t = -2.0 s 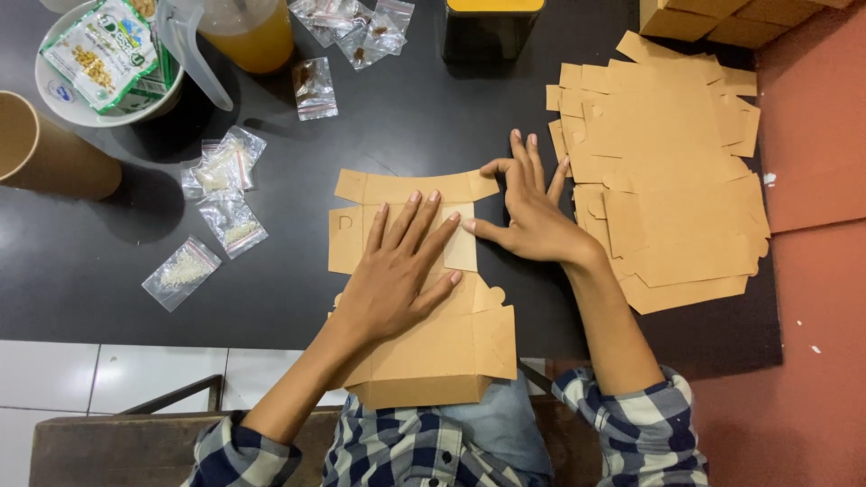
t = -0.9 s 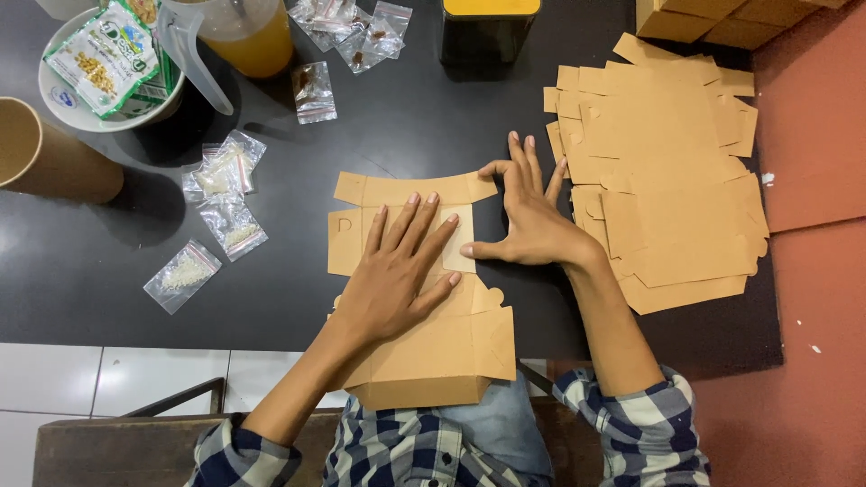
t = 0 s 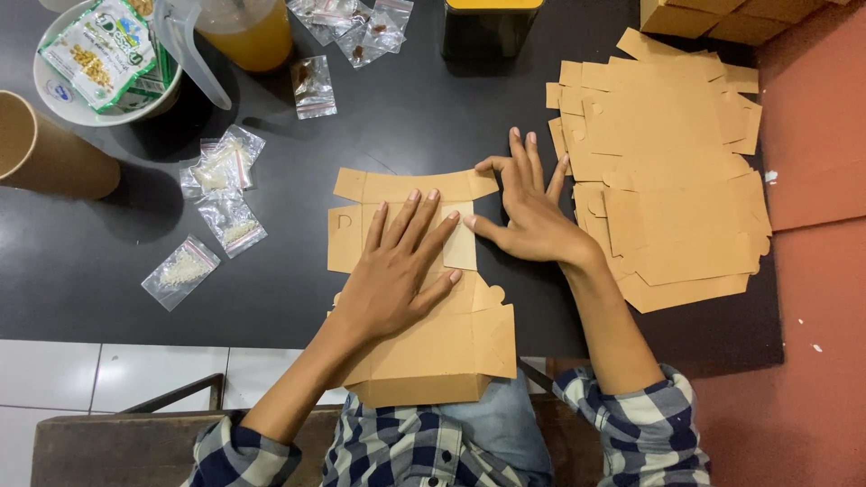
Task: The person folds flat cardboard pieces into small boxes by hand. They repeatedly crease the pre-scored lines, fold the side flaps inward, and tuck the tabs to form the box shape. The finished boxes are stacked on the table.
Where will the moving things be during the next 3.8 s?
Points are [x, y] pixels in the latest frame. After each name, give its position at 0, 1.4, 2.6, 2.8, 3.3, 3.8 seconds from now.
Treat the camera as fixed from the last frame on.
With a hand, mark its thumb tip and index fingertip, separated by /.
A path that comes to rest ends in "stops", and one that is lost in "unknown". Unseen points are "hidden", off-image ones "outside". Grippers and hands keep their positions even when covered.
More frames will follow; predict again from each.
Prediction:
flat brown cardboard box blank: [417, 288] [441, 278] [454, 245] stops
left hand: [461, 274]/[460, 215] [379, 224]/[376, 178] [411, 218]/[411, 109] [410, 201]/[411, 108] [402, 159]/[407, 105] [410, 200]/[408, 109]
right hand: [469, 224]/[478, 172] [485, 228]/[431, 155] [411, 186]/[416, 129] stops

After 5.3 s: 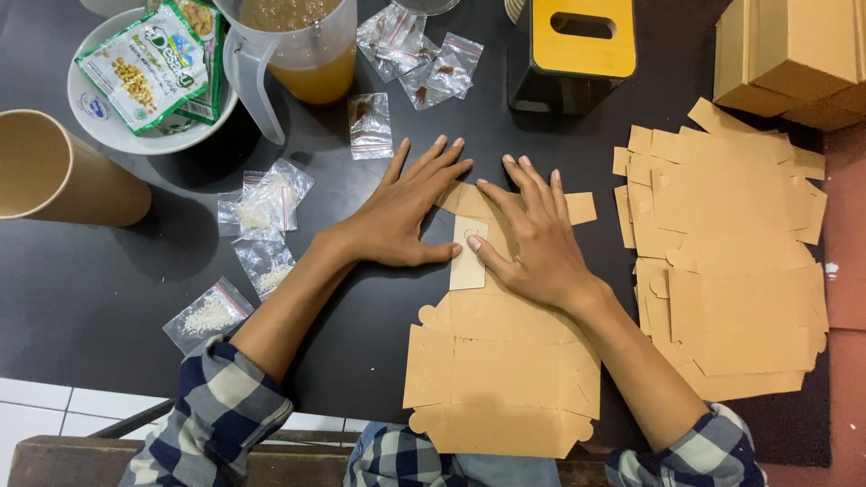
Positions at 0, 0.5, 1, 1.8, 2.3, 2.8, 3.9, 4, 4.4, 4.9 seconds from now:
left hand: [463, 252]/[472, 167] [462, 282]/[473, 167] [462, 261]/[474, 172] [462, 258]/[470, 166] [464, 288]/[472, 160] [463, 263]/[471, 152] [464, 281]/[472, 155] [464, 273]/[472, 154] [468, 224]/[473, 160] [477, 248]/[456, 220]
right hand: [470, 242]/[478, 187] [471, 242]/[478, 186] [470, 242]/[477, 187] [471, 242]/[477, 187] [470, 242]/[478, 187] [471, 242]/[478, 187] [494, 224]/[479, 186] [498, 223]/[480, 187] [528, 215]/[505, 210] [570, 255]/[544, 239]

